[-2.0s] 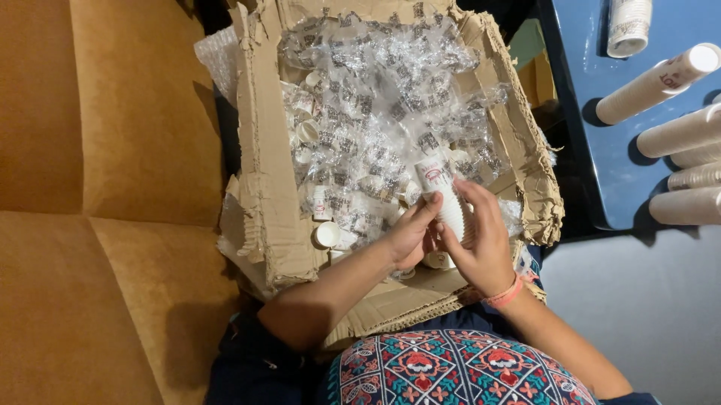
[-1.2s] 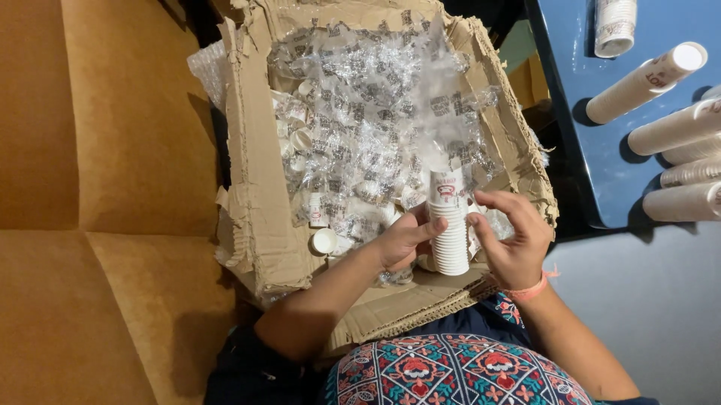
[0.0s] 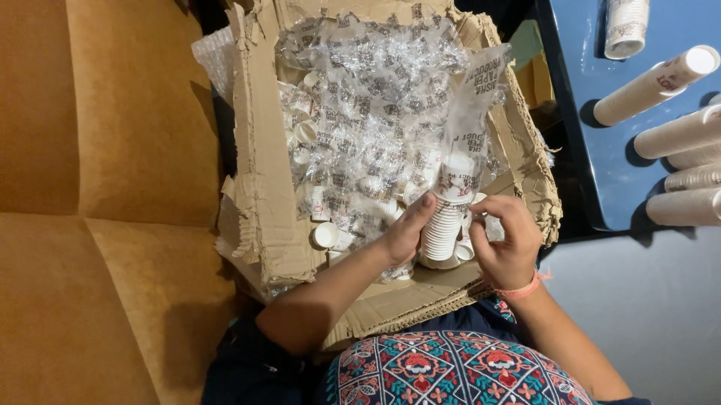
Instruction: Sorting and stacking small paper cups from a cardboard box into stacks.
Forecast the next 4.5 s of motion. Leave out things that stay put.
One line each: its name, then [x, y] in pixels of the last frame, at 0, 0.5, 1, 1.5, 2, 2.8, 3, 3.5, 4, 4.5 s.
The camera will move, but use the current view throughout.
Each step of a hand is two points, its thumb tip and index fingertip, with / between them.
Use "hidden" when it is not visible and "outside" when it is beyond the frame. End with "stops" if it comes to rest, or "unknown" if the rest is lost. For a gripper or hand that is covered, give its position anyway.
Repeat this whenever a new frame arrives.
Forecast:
stack of white paper cups: [447, 208] [445, 204] [441, 193] [463, 196] [472, 207] [466, 202] [467, 208] [459, 222] [454, 215] [449, 217]
clear printed plastic sleeve: [469, 133] [474, 132] [447, 135] [459, 151] [463, 177] [458, 185] [457, 191] [450, 206] stops
left hand: [429, 197]/[462, 199] [424, 192]/[457, 186] [421, 188]/[443, 183] [458, 220]/[455, 217] [460, 226]/[452, 227] [455, 220]/[455, 220] [445, 209]/[448, 211] [443, 207]/[446, 209] [435, 198]/[440, 183] [423, 192]/[416, 161]
right hand: [476, 217]/[480, 205] [462, 226]/[467, 220] [447, 251]/[456, 214] [462, 227]/[484, 209] [471, 234]/[491, 219] [482, 231]/[497, 215] [483, 229]/[493, 201] [470, 254]/[467, 198] [490, 225]/[490, 215] [483, 226]/[484, 224]

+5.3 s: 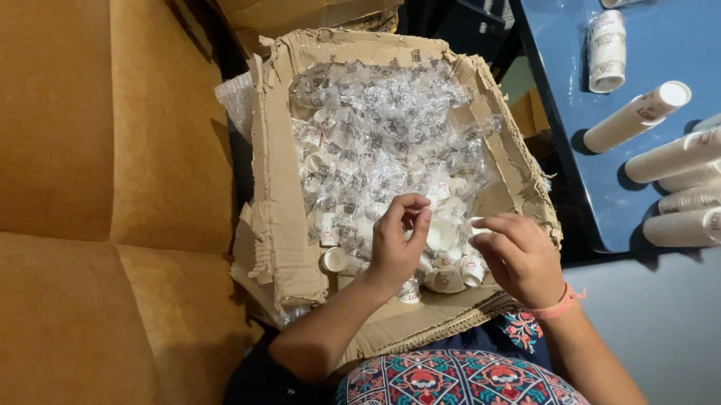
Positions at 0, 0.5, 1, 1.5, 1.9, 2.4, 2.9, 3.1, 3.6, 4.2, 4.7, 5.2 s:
stack of white paper cups: [442, 233] [437, 238] [450, 237] [441, 231] [430, 256] [438, 215] [640, 194] [635, 187] [651, 180] [696, 180] [670, 192] [670, 192]
clear printed plastic sleeve: [445, 227] [440, 233] [454, 234] [441, 231] [430, 256] [438, 215] [640, 194] [635, 187] [651, 180] [696, 180] [670, 192] [670, 192]
left hand: [428, 216]/[424, 206] [447, 231]/[444, 215] [454, 260]/[456, 213] [458, 248]/[447, 196] [420, 213]/[452, 197] [452, 242]/[442, 196] [436, 221]/[421, 186] [439, 224]/[427, 189] [438, 220]/[425, 186] [435, 219]/[421, 187] [429, 218]/[414, 185] [427, 267]/[423, 233]
right hand: [477, 245]/[478, 239] [455, 256]/[456, 234] [468, 237]/[475, 225] [444, 263]/[442, 234] [460, 245]/[455, 242] [461, 236]/[467, 198] [587, 197]/[635, 184] [596, 204]/[665, 199] [563, 236]/[605, 211] [587, 198]/[633, 169] [579, 157]/[643, 131] [574, 180]/[625, 162]

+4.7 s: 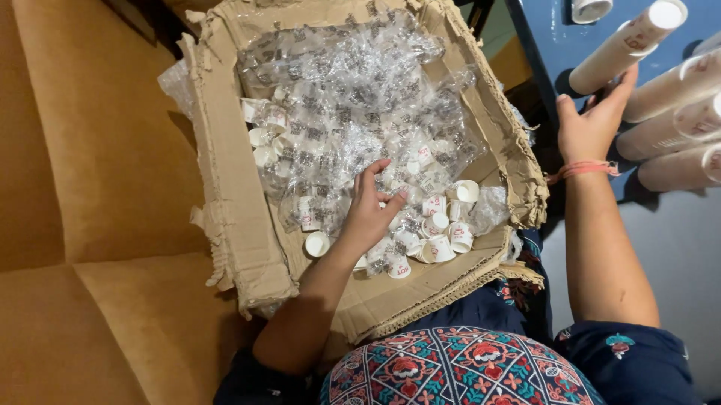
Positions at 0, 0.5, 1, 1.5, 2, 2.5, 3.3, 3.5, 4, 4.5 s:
clear printed plastic sleeve: hidden [407, 203] [432, 201] [436, 191] [496, 143] [388, 187] [382, 158] [401, 143] [415, 141] [379, 153]
left hand: [402, 194]/[384, 161] [411, 243]/[403, 208] [418, 222]/[421, 182] [420, 224]/[435, 172] [373, 170]/[378, 151] [328, 164]/[350, 139] [374, 202]/[403, 150] [337, 198]/[387, 143] [361, 193]/[390, 150] [376, 180]/[368, 152]
right hand: [564, 102]/[633, 62] [560, 128]/[616, 101] [461, 212]/[471, 160] [463, 209]/[458, 180] [527, 189]/[534, 185] [441, 227]/[443, 223] [399, 255]/[405, 204] [414, 237]/[423, 209] [422, 245]/[455, 182] [402, 266]/[385, 232]

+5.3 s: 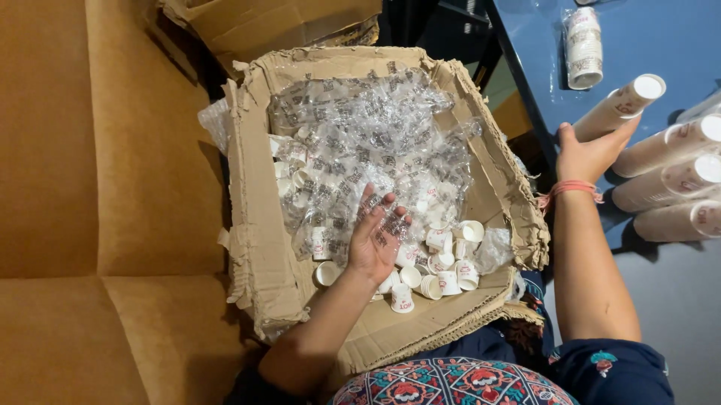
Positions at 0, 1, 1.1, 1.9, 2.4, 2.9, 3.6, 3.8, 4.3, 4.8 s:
stack of white paper cups: [615, 111] [510, 213] [477, 231] [415, 257] [409, 248] [422, 231] [417, 224] [420, 221] [414, 220] [424, 227]
clear printed plastic sleeve: [381, 186] [373, 182] [370, 184] [362, 184] [365, 187] [404, 185] [401, 183] [405, 182] [395, 189] [417, 194]
left hand: [379, 209]/[373, 183] [363, 207]/[354, 179] [361, 205]/[354, 178] [353, 201]/[350, 178] [398, 223]/[372, 178] [439, 242]/[440, 228] [427, 226]/[431, 217] [427, 228]/[436, 224] [425, 228]/[432, 217] [438, 240]/[441, 231]
right hand: [564, 127]/[642, 108] [478, 229]/[496, 193] [458, 254]/[469, 215] [436, 285]/[435, 243] [424, 278]/[428, 236] [424, 265]/[443, 215] [420, 260]/[445, 208] [425, 257]/[442, 209] [435, 242]/[437, 205] [451, 242]/[448, 230]

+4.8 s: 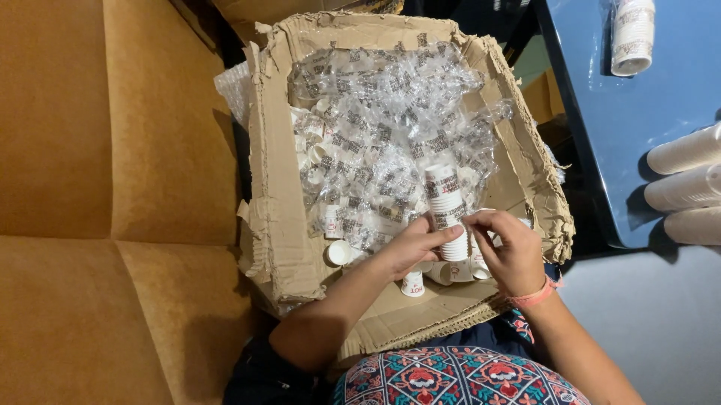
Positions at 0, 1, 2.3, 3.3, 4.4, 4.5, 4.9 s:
stack of white paper cups: [447, 213] [449, 200] [456, 181] [459, 187] [462, 194] [463, 196] [465, 209]
clear printed plastic sleeve: [440, 178] [451, 171] [464, 152] [471, 155] [471, 171] [471, 173] [459, 195]
left hand: [456, 227]/[459, 219] [459, 236]/[454, 212] [451, 221]/[449, 207] [457, 231]/[441, 207] [437, 207]/[450, 214] [439, 210]/[451, 221] [456, 234]/[452, 246]
right hand: [472, 230]/[471, 218] [469, 239]/[476, 231] [465, 240]/[477, 220] [461, 238]/[462, 221] [461, 240]/[462, 221] [461, 241]/[468, 219] [482, 232]/[489, 225]

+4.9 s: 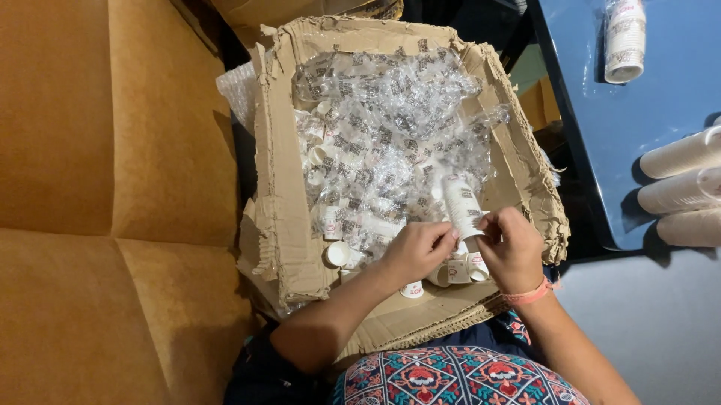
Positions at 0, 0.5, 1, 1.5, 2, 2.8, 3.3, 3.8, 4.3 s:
stack of white paper cups: [463, 209] [453, 223] [449, 218] [458, 223] [460, 227] [441, 227] [449, 237] [451, 239] [451, 230]
clear printed plastic sleeve: [457, 195] [444, 213] [444, 211] [458, 219] [458, 224] [444, 223] [450, 232] [456, 235] [452, 228]
left hand: [454, 233]/[450, 245] [466, 254]/[452, 256] [471, 265]/[462, 266] [443, 222]/[435, 241] [443, 221]/[432, 236] [425, 211]/[415, 220] [445, 224]/[435, 228] [455, 238]/[444, 243] [440, 215]/[438, 219]
right hand: [479, 232]/[487, 224] [477, 244]/[479, 210] [482, 242]/[480, 214] [490, 228]/[495, 216] [488, 239]/[474, 225] [469, 250]/[456, 242] [472, 255]/[459, 237] [455, 260]/[457, 242] [466, 247]/[458, 234]

